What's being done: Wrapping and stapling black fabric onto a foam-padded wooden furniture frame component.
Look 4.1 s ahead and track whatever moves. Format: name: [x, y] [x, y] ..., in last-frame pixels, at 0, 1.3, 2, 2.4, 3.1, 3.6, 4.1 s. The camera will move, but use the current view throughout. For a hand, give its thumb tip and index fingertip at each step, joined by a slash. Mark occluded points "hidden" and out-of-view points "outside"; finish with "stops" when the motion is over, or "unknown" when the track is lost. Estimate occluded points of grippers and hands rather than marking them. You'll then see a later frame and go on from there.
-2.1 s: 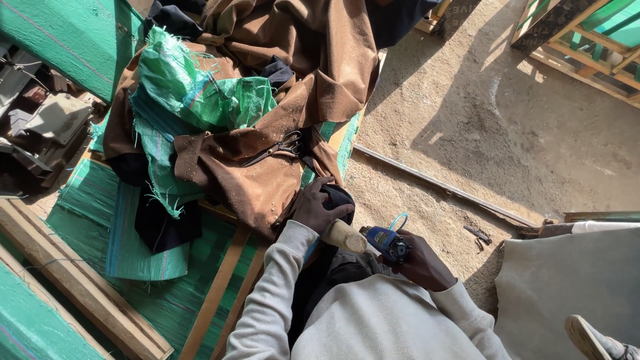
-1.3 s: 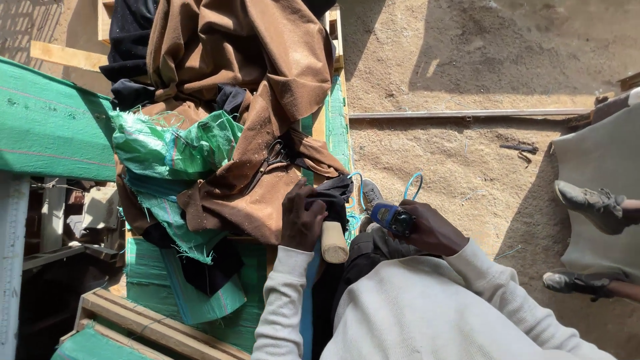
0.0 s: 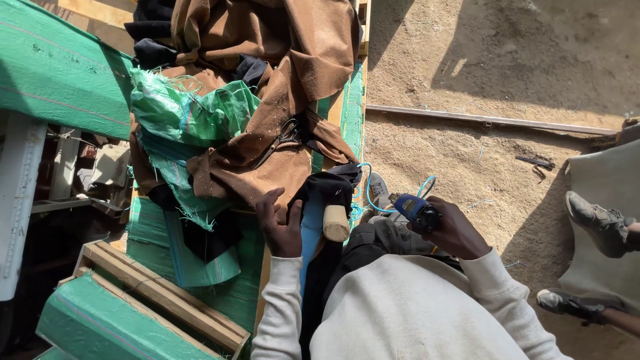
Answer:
blue pneumatic staple gun: [416, 211] [401, 263] [368, 331] [289, 319] [290, 322] [304, 315] [301, 317]
foam-padded wooden frame with black fabric: [318, 275] outside outside outside [279, 350] outside outside
left hand: [299, 200]/[284, 190] [282, 330]/[274, 342] [285, 328]/[268, 325] [274, 347]/[267, 338] [246, 345]/[247, 347] outside outside
right hand: [411, 233]/[417, 225] [409, 282]/[417, 273] [368, 348]/[369, 335] [291, 333]/[296, 315] [291, 330]/[289, 324] [292, 326]/[286, 316] [287, 328]/[285, 320]

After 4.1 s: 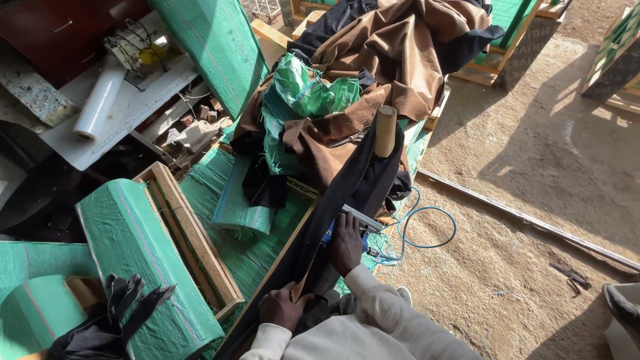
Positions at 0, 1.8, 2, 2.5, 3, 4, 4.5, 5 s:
blue pneumatic staple gun: [350, 226] [435, 157] [429, 142] [405, 95] [393, 107] stops
foam-padded wooden frame with black fabric: [305, 260] [325, 243] [326, 221] [337, 204] [338, 195] [337, 219] [333, 223] [343, 191]
left hand: [314, 295]/[296, 287] [311, 266]/[309, 262] [340, 212]/[332, 207] [362, 170]/[347, 176] [389, 134]/[383, 124] [395, 147]/[396, 146] [392, 137]/[393, 130] [404, 107]/[401, 108]
right hand: [332, 234]/[336, 222] [434, 167]/[440, 170] [429, 152]/[435, 155] [404, 104]/[408, 105] [385, 116]/[389, 112] [398, 130]/[395, 130] [403, 128]/[389, 125] [411, 116]/[399, 112]

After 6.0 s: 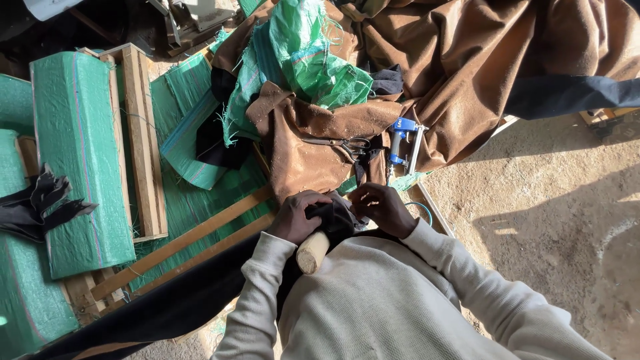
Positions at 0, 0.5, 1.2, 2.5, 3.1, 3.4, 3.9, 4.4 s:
foam-padded wooden frame with black fabric: [175, 305] [198, 294] [213, 284] [254, 281] [227, 281] [274, 283] [278, 281] [271, 279]
left hand: [319, 217]/[331, 201] [328, 216]/[336, 211] [336, 217]/[344, 214] [335, 205]/[336, 207] [336, 212]/[334, 214] [343, 227]/[343, 226] [332, 211]/[335, 210] [337, 228]/[344, 233]
right hand: [353, 208]/[349, 200] [343, 238]/[334, 234] [355, 239]/[339, 237] [347, 234]/[361, 233] [328, 232]/[350, 214] [362, 225]/[369, 214] [327, 231]/[348, 210] [353, 232]/[351, 231]

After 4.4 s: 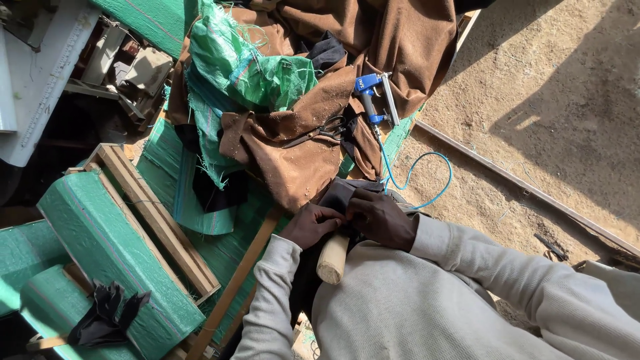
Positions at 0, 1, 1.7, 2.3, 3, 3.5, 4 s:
foam-padded wooden frame with black fabric: [300, 295] [305, 291] [260, 309] [262, 301] [235, 346] [229, 357] [242, 350]
left hand: [338, 220]/[347, 220] [329, 219]/[349, 194] [338, 206]/[316, 204] [329, 211]/[310, 205] [287, 270]/[269, 263] [269, 294]/[267, 333] [274, 304]/[282, 301]
right hand: [353, 217]/[349, 217] [354, 216]/[345, 221] [364, 228]/[338, 221] [364, 222]/[340, 217] [338, 224]/[334, 216] [332, 204]/[336, 198] [329, 146]/[335, 150]

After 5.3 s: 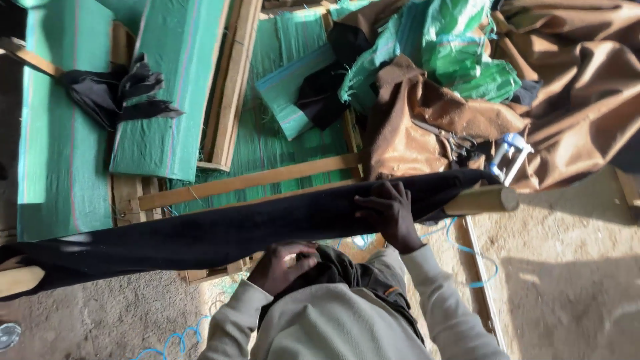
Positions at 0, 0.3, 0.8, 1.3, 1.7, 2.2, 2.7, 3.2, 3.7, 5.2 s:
foam-padded wooden frame with black fabric: [250, 232] [237, 242] [228, 258] [223, 249] [228, 245] [232, 244] [239, 248] [239, 253] [239, 260] [219, 267]
left hand: [314, 261]/[317, 254] [284, 232]/[281, 233] [284, 231]/[277, 222] [278, 220]/[270, 216] [226, 217]/[216, 211] [265, 219]/[253, 200] [257, 235]/[239, 211] [249, 236]/[236, 222] [236, 240]/[230, 240] [259, 239]/[258, 238]
right hand: [358, 212]/[356, 199] [356, 212]/[357, 208] [358, 201]/[359, 206] [319, 212]/[326, 204] [346, 215]/[348, 211] [356, 207]/[364, 209] [290, 235]/[289, 205] [278, 207]/[282, 207] [274, 247]/[287, 247] [277, 240]/[280, 249]

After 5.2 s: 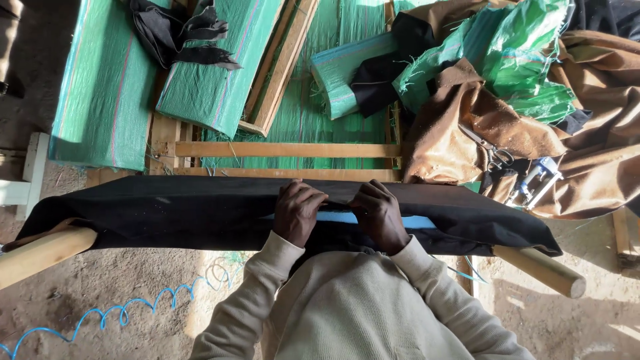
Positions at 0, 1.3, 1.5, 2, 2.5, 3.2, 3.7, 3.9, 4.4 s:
foam-padded wooden frame with black fabric: [285, 213] [288, 212] [288, 208] [290, 204] [289, 201] [292, 206] [293, 200] [293, 204] [293, 211]
left hand: [324, 196]/[325, 194] [319, 209]/[323, 203] [321, 203]/[325, 195] [320, 195]/[325, 196] [315, 175]/[312, 172] [324, 180]/[326, 184] [326, 178]/[324, 178] [327, 191]/[324, 188] [331, 201]/[323, 201]
right hand: [349, 198]/[352, 207] [333, 215]/[331, 218] [331, 206]/[334, 216] [337, 201]/[336, 207] [339, 174]/[337, 177] [337, 191]/[333, 192] [328, 183]/[338, 178] [335, 197]/[340, 203] [342, 207]/[334, 207]

